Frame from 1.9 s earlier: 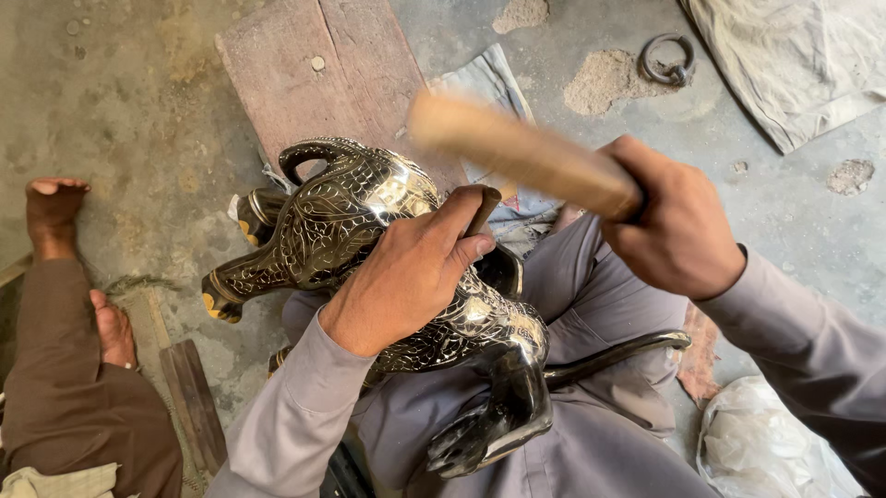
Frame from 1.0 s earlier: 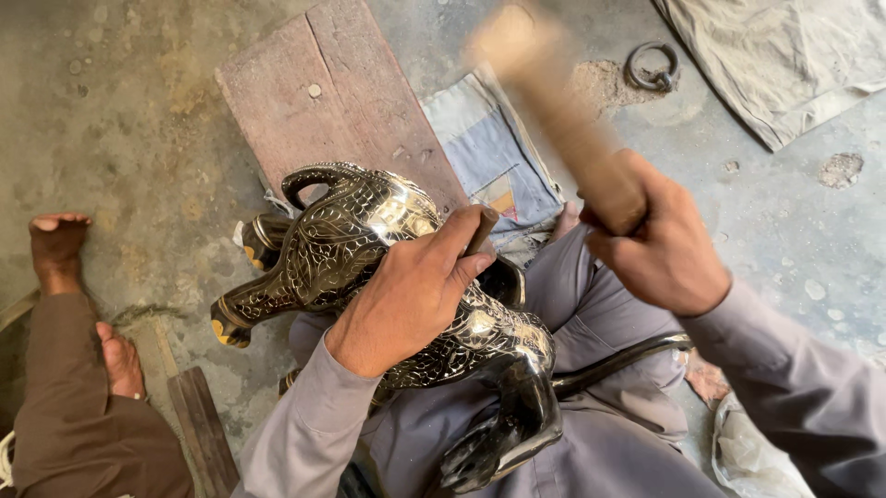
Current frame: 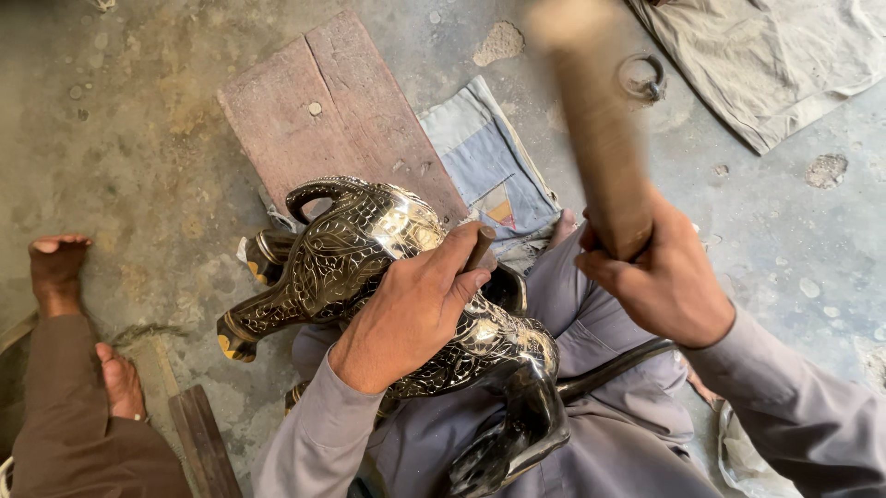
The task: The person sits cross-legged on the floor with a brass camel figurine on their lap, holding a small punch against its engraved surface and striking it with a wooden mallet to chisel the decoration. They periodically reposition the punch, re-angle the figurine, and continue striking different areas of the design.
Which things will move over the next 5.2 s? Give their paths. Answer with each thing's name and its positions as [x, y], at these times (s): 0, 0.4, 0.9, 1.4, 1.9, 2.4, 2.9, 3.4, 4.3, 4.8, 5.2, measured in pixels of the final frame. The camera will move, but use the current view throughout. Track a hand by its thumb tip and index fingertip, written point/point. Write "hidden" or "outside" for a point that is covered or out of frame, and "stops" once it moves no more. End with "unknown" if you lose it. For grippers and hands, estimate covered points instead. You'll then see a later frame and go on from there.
wooden mallet stick: [602, 138] [543, 194] [569, 166] [617, 131] [522, 221] [502, 249] [506, 245] [504, 231] [499, 224] [470, 292] [470, 298]
small metal punch: [479, 248] [477, 253] [472, 259] [470, 264] [467, 269] [460, 286] [459, 283] [457, 285] [450, 304] [421, 308] [397, 312]
left hand: [483, 273]/[476, 224] [485, 277]/[481, 230] [481, 278]/[474, 228] [477, 284]/[475, 236] [474, 291]/[475, 248] [475, 294]/[476, 260] [472, 296]/[467, 260] [468, 306]/[467, 257] [457, 320]/[460, 281] [451, 330]/[462, 300] [455, 335]/[459, 306]
right hand: [590, 260]/[598, 226] [596, 256]/[596, 215] [594, 262]/[598, 225] [577, 266]/[579, 238] [600, 279]/[585, 230] [599, 281]/[581, 240] [608, 286]/[598, 241] [592, 297]/[590, 248] [578, 316]/[590, 278] [599, 327]/[592, 273] [591, 327]/[584, 272]

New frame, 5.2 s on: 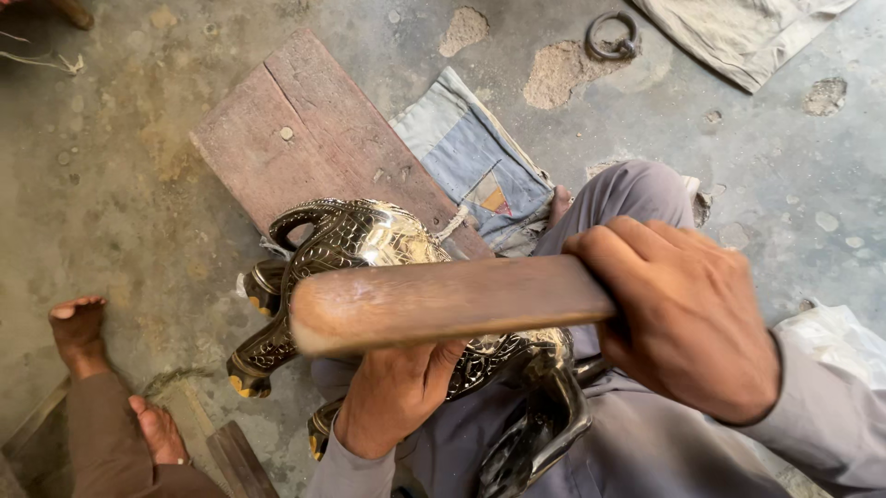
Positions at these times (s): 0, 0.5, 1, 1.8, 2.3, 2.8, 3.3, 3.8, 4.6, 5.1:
wooden mallet stick: [471, 297] [563, 268] [641, 190] [314, 205] [395, 180] [419, 193] [395, 185] [386, 178] [350, 175] [363, 161]
small metal punch: [401, 324] [370, 335] [373, 297] [387, 275] [399, 261] [405, 259] [399, 258] [383, 296] [409, 290] [407, 295]
left hand: [465, 336]/[464, 306] [407, 329]/[385, 306] [401, 299]/[375, 280] [408, 280]/[394, 259] [423, 267]/[403, 241] [428, 264]/[408, 255] [424, 269]/[402, 235] [411, 295]/[382, 272] [432, 294]/[406, 267] [429, 299]/[407, 272]
right hand: [598, 305]/[580, 252] [654, 305]/[640, 243] [656, 286]/[670, 247] [487, 183]/[421, 128] [527, 143]/[486, 114] [537, 149]/[502, 131] [535, 151]/[486, 123] [543, 164]/[491, 131] [510, 205]/[485, 168] [495, 228]/[475, 179]

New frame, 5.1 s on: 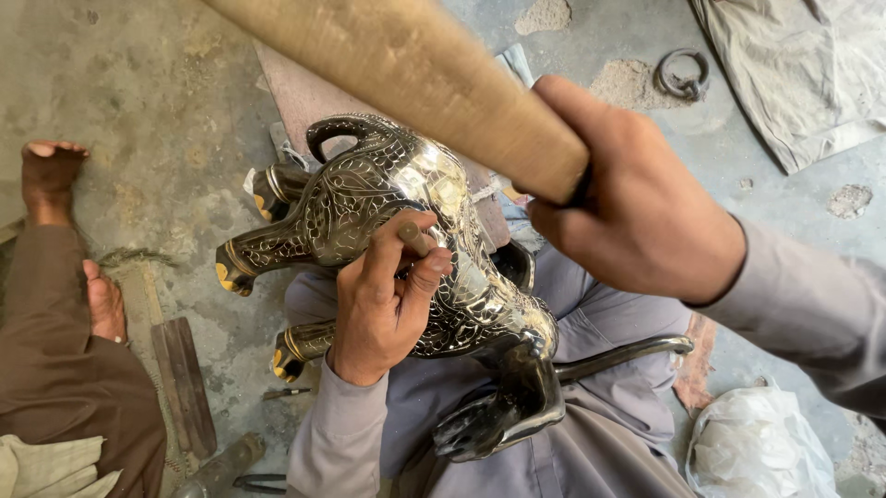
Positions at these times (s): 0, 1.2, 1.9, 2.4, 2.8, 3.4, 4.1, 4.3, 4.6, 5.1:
wooden mallet stick: [436, 86] [386, 237] [354, 191] [391, 138] [466, 242] [391, 215] [417, 290] [372, 277] [356, 322] [416, 253]
small metal punch: [418, 242] hidden hidden [422, 282] hidden hidden hidden hidden hidden hidden
left hand: [439, 253]/[426, 220] [443, 285]/[430, 263] [439, 286]/[423, 281] [445, 285]/[432, 258] [446, 286]/[442, 265] [441, 291]/[437, 271] [417, 315]/[413, 289] [429, 309]/[418, 282] [431, 318]/[430, 289] [437, 312]/[435, 285]
right hand: [538, 201]/[540, 144] [564, 234]/[542, 162] [529, 259]/[513, 203] [520, 250]/[521, 191] [568, 225]/[539, 179] [538, 259]/[525, 195] [581, 305]/[575, 240] [545, 303]/[537, 228] [556, 299]/[535, 226] [557, 279]/[538, 204]

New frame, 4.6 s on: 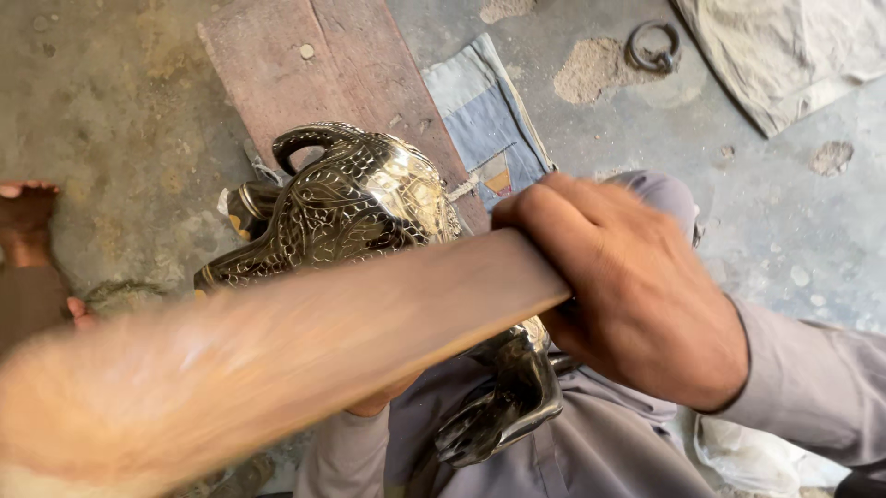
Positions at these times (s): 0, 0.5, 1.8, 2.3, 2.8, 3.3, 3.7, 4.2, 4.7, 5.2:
wooden mallet stick: [339, 339] [395, 261] [461, 271] [450, 284] [427, 280] [476, 301] [370, 308] [394, 329] [402, 344] [408, 305]
left hand: [425, 321]/[420, 292] [430, 314]/[425, 288] [431, 314]/[426, 288] [422, 314]/[423, 286] [454, 315]/[451, 291] [436, 325]/[429, 303] [435, 325]/[421, 303] [450, 331]/[435, 305] [457, 327]/[445, 303] [461, 330]/[435, 305]
right hand: [542, 293]/[511, 222] [540, 272]/[513, 199] [539, 229]/[501, 188] [535, 227]/[514, 203] [572, 313]/[564, 240] [586, 309]/[578, 253] [562, 315]/[534, 236] [562, 287]/[536, 253] [544, 314]/[526, 245] [550, 309]/[515, 230]

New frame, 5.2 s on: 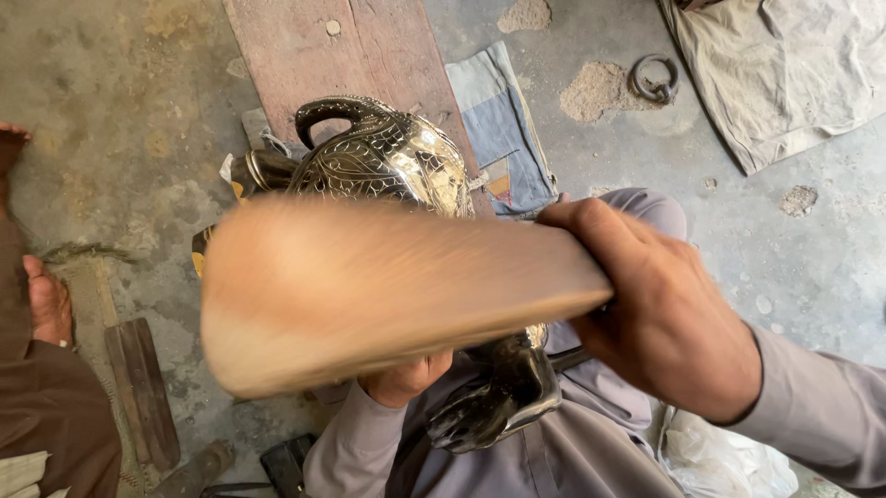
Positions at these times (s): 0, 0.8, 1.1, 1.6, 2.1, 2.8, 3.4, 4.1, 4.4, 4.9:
wooden mallet stick: [422, 286] [486, 303] [469, 297] [545, 296] [653, 212] [676, 199] [655, 205] [526, 49] [486, 156] [487, 158]
small metal punch: hidden hidden hidden hidden [295, 386] [337, 326] [445, 185] [440, 187] hidden hidden
left hand: [452, 326]/[432, 297] [444, 326]/[442, 296] [442, 332]/[440, 297] [429, 325]/[431, 306] [313, 373]/[283, 362] [356, 324]/[332, 302] [470, 214]/[447, 159] [462, 196]/[439, 164] [466, 203]/[449, 183] [471, 201]/[464, 172]
right hand: [562, 303]/[539, 222] [600, 270]/[567, 223] [584, 271]/[564, 226] [626, 272]/[612, 241] [626, 254]/[633, 258] [650, 232]/[636, 226] [621, 234]/[620, 240] [572, 168]/[588, 114] [592, 137]/[577, 116] [592, 132]/[577, 112]

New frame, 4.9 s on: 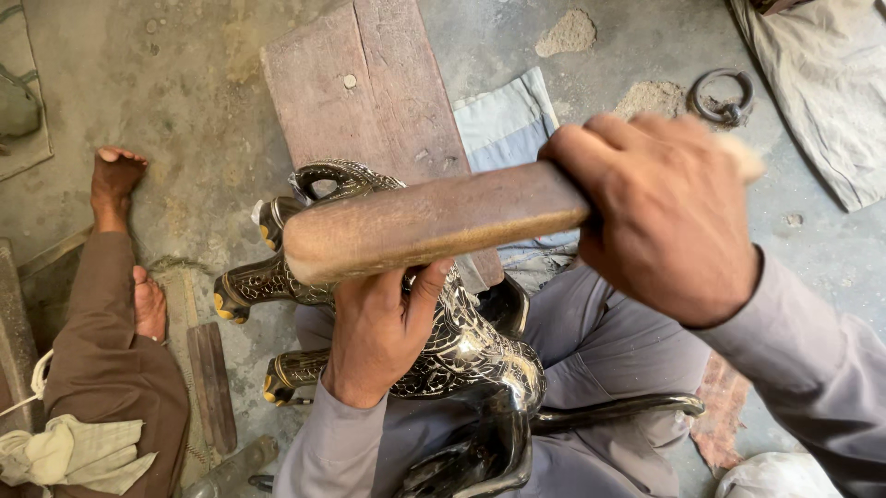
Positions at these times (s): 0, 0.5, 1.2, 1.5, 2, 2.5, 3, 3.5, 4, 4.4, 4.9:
wooden mallet stick: [478, 212] [467, 213] [506, 121] [476, 210] [481, 204] [490, 211] [572, 139] [582, 131] [612, 127] [527, 158] [593, 139]
small metal punch: hidden hidden [418, 251] [422, 255] [428, 263] [433, 269] [427, 273] [440, 267] [452, 264] [460, 263] [464, 265]
left hand: [445, 263]/[435, 236] [445, 263]/[432, 234] [441, 260]/[423, 224] [449, 265]/[435, 239] [451, 266]/[432, 251] [454, 275]/[433, 263] [448, 281]/[435, 248] [454, 286]/[446, 247] [466, 288]/[454, 234] [467, 291]/[460, 233] [469, 296]/[467, 239]
right hand: [592, 187]/[573, 166] [583, 183]/[566, 170] [558, 216]/[551, 178] [590, 190]/[569, 170] [576, 196]/[565, 162] [596, 198]/[590, 170] [522, 250]/[530, 217] [541, 251]/[550, 221] [560, 243]/[558, 196] [581, 248]/[588, 196] [577, 255]/[577, 198]

